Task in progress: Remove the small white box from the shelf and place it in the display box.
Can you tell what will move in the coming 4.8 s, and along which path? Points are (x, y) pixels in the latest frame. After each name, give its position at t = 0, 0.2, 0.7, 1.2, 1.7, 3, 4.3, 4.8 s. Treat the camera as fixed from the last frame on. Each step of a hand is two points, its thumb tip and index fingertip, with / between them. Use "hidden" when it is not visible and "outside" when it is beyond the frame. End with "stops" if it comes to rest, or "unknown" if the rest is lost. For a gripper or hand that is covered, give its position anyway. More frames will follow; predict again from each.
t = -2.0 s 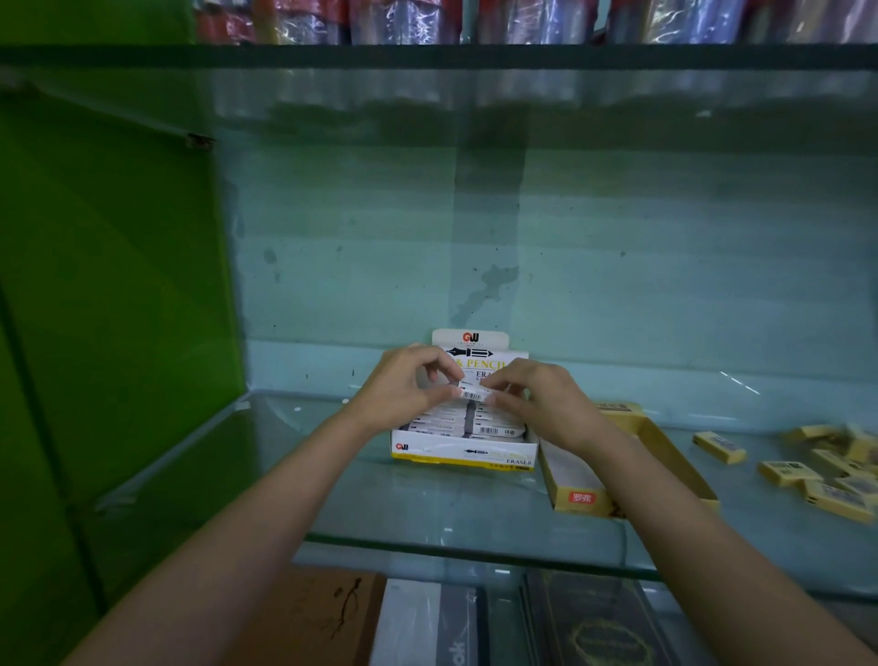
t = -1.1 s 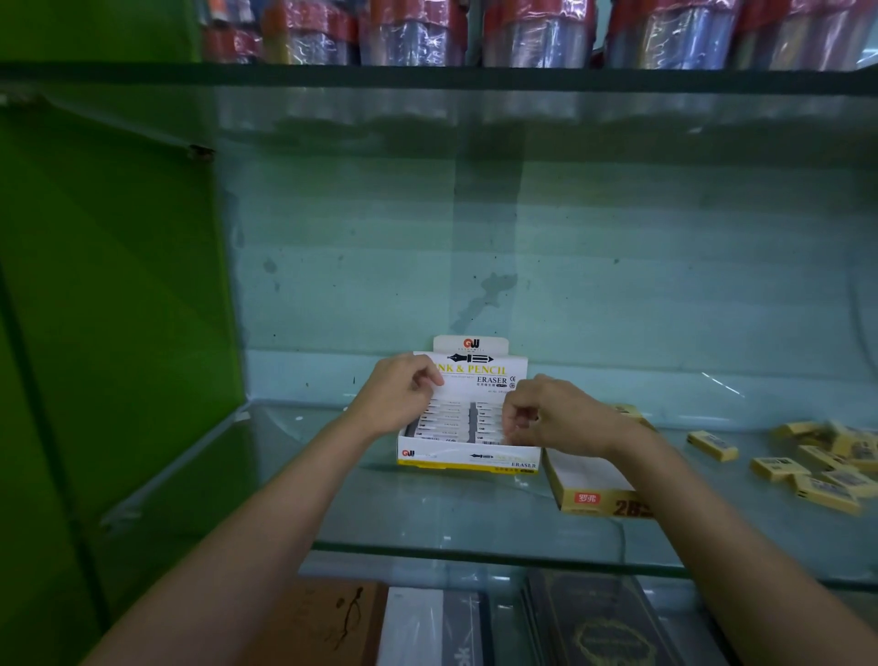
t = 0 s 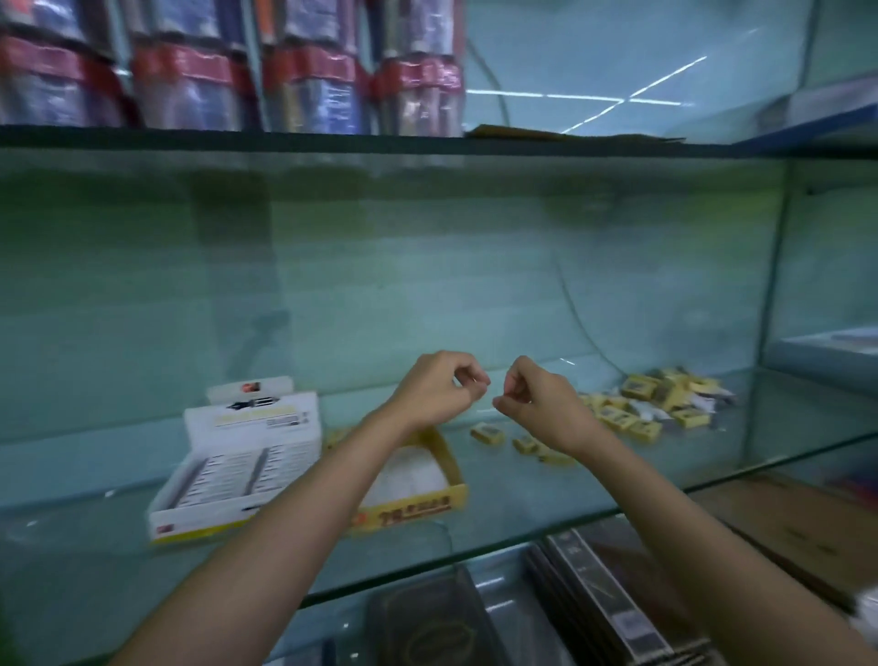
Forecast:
small white sleeved eraser: hidden hidden hidden (641, 372) (502, 356) (204, 466) (184, 471) (184, 471)
small white sleeved eraser: hidden hidden hidden (640, 381) (500, 361) (272, 465) (263, 466) (216, 490)
left hand: (481, 383)/(486, 384) (567, 376)/(573, 377) (648, 407)/(639, 403) (618, 375)/(619, 378) (496, 366)/(504, 361) (212, 447)/(224, 442) (176, 436)/(194, 427) (170, 438)/(193, 428)
right hand: (494, 395)/(507, 389) (573, 392)/(581, 385) (651, 412)/(654, 407) (645, 378)/(653, 371) (496, 380)/(492, 365) (302, 429)/(275, 430) (259, 446)/(272, 451) (224, 484)/(224, 475)

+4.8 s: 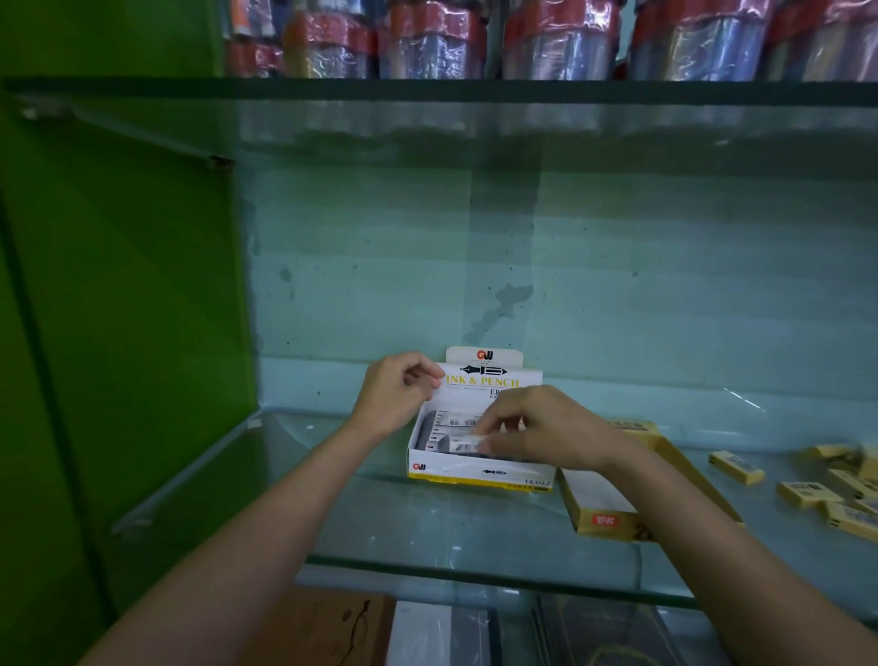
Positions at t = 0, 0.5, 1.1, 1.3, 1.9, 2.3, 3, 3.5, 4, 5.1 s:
small white sleeved eraser: (456, 420) (456, 420) (471, 418) (493, 383) (520, 447) (513, 456) hidden hidden hidden hidden
small white sleeved eraser: (462, 444) (442, 448) hidden hidden hidden hidden hidden hidden hidden hidden
small white sleeved eraser: hidden hidden hidden hidden hidden hidden hidden hidden outside (716, 355)
left hand: (418, 384)/(440, 381) (436, 391)/(450, 390) (468, 419)/(472, 416) (478, 395)/(480, 386) (453, 385)/(462, 377) (444, 390)/(454, 384) (618, 400)/(635, 404) outside outside (695, 350)/(684, 341)
right hand: (476, 441)/(471, 432) (466, 441)/(446, 446) (532, 394)/(514, 393) (507, 397)/(500, 388) (531, 438)/(526, 430) (531, 450)/(521, 451) (644, 429)/(642, 426) outside outside (712, 371)/(722, 354)

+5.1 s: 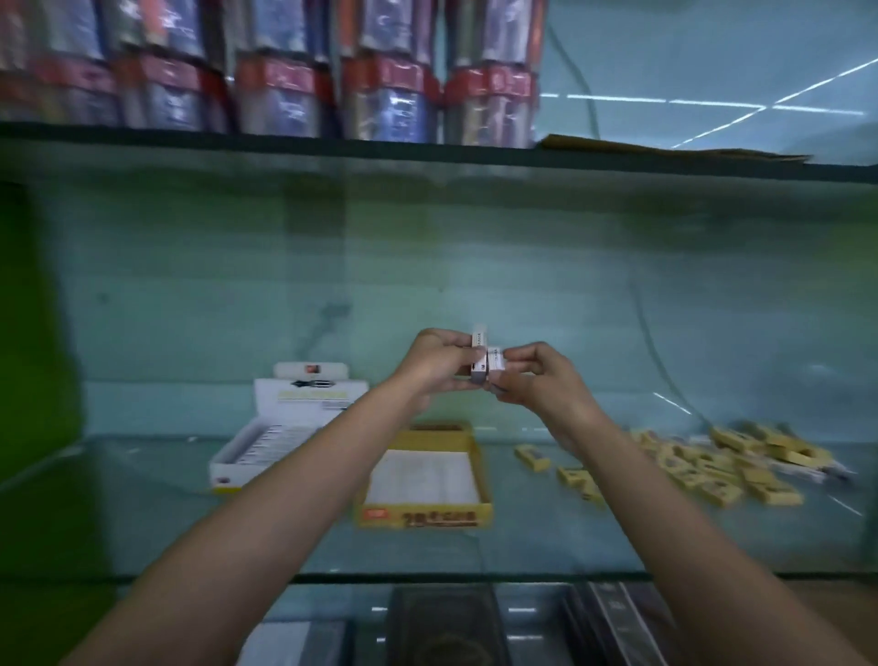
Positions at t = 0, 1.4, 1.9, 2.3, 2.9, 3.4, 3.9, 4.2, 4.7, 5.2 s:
small white sleeved eraser: (479, 353) (265, 433) (265, 433) (265, 433) (268, 433) (269, 402) (291, 428) (292, 433) (334, 426) (331, 427)
small white sleeved eraser: (495, 360) (314, 444) (277, 446) (273, 461) (290, 442) (284, 428) stops
left hand: (482, 356)/(481, 349) (261, 403)/(278, 400) (265, 401)/(273, 397) (267, 406)/(273, 402) (276, 441)/(279, 423) (266, 404)/(257, 392) (291, 427)/(281, 414) (274, 401)/(277, 396) (263, 435)/(270, 419) (258, 429)/(271, 418)
right hand: (490, 374)/(502, 359) (324, 435)/(318, 424) (296, 447)/(293, 433) (289, 466)/(281, 451) (301, 445)/(305, 437) (306, 424)/(305, 421) (338, 402)/(329, 402) (325, 429)/(320, 416) (359, 418)/(355, 410) (356, 422)/(351, 425)

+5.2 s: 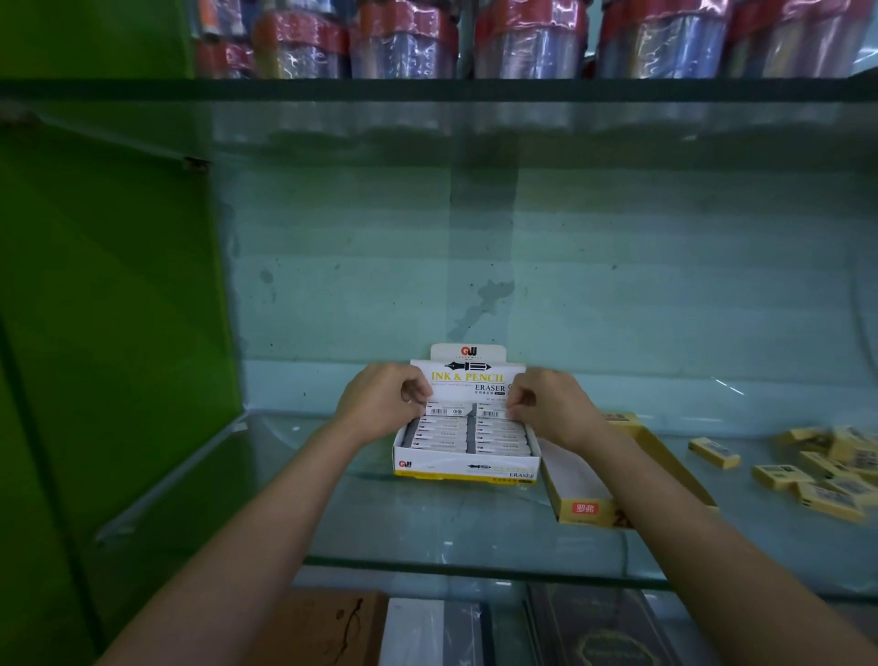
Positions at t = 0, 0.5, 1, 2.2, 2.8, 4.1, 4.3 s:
small white sleeved eraser: (447, 411) (458, 413) (470, 415) hidden hidden hidden hidden
small white sleeved eraser: hidden hidden hidden hidden hidden (589, 381) (499, 408)
small white sleeved eraser: hidden hidden hidden outside outside (616, 378) (532, 403)
left hand: (416, 411)/(429, 401) (491, 391)/(510, 387) (787, 421)/(807, 417) outside outside (593, 405)/(596, 378) (475, 425)/(497, 408)
right hand: (513, 407)/(510, 410) (582, 394)/(569, 393) (849, 431)/(820, 420) outside outside (621, 402)/(624, 395) (542, 412)/(538, 400)

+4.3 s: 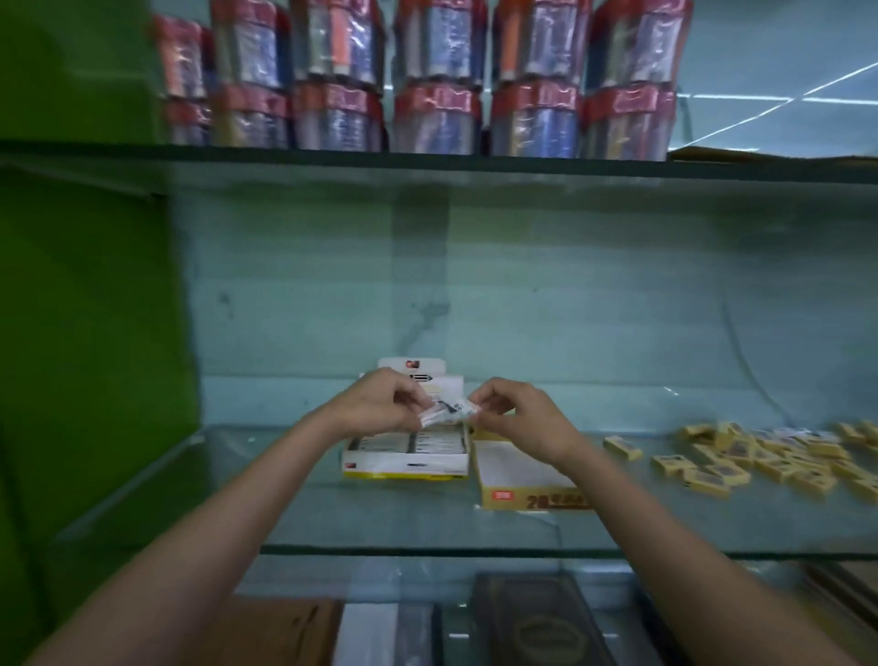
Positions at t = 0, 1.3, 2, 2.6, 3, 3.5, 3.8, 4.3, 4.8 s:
small white sleeved eraser: (436, 413) (398, 420) (394, 420) (392, 419) (382, 420) (373, 425) (373, 425) (388, 423) (385, 423)
small white sleeved eraser: (464, 408) (433, 422) (431, 419) (424, 426) (426, 423) (429, 419) (430, 417) (433, 423) (434, 425)
left hand: (414, 428)/(434, 413) (384, 414)/(393, 410) (375, 410)/(384, 405) (358, 396)/(372, 396) (349, 401)/(366, 402) (360, 395)/(372, 396) (368, 396)/(379, 397) (380, 425)/(380, 424) (375, 427)/(383, 421)
right hand: (471, 415)/(469, 405) (447, 415)/(444, 414) (437, 409)/(433, 405) (436, 428)/(424, 412) (398, 416)/(393, 412) (385, 447)/(379, 437) (431, 403)/(417, 394) (440, 410)/(448, 413) (442, 428)/(447, 418)

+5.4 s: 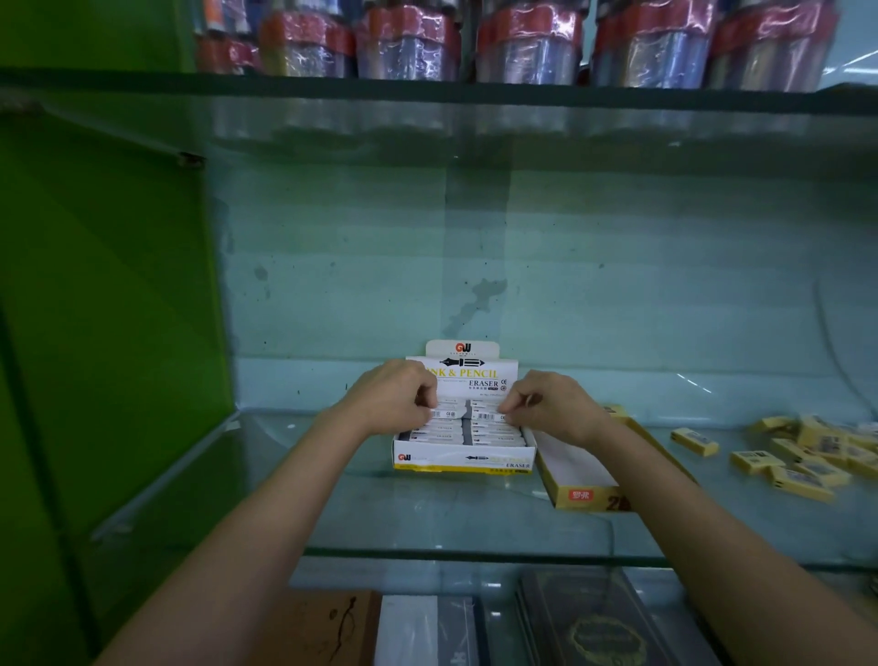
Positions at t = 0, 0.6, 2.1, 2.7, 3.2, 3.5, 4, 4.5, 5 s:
small white sleeved eraser: hidden hidden hidden outside (617, 353) (484, 393) (435, 418) (441, 414) (441, 421)
small white sleeved eraser: hidden hidden hidden outside (645, 378) (535, 392) (470, 431) stops
left hand: (422, 409)/(432, 410) (643, 416)/(649, 414) outside outside (633, 375)/(626, 372) (478, 405)/(461, 412) (429, 409)/(432, 411) (404, 402)/(427, 407) (427, 433)/(429, 413)
right hand: (508, 414)/(500, 411) (653, 422)/(642, 420) outside outside (641, 394)/(631, 376) (538, 401)/(528, 385) (479, 424)/(462, 414) (508, 413)/(491, 408) (489, 427)/(476, 423)

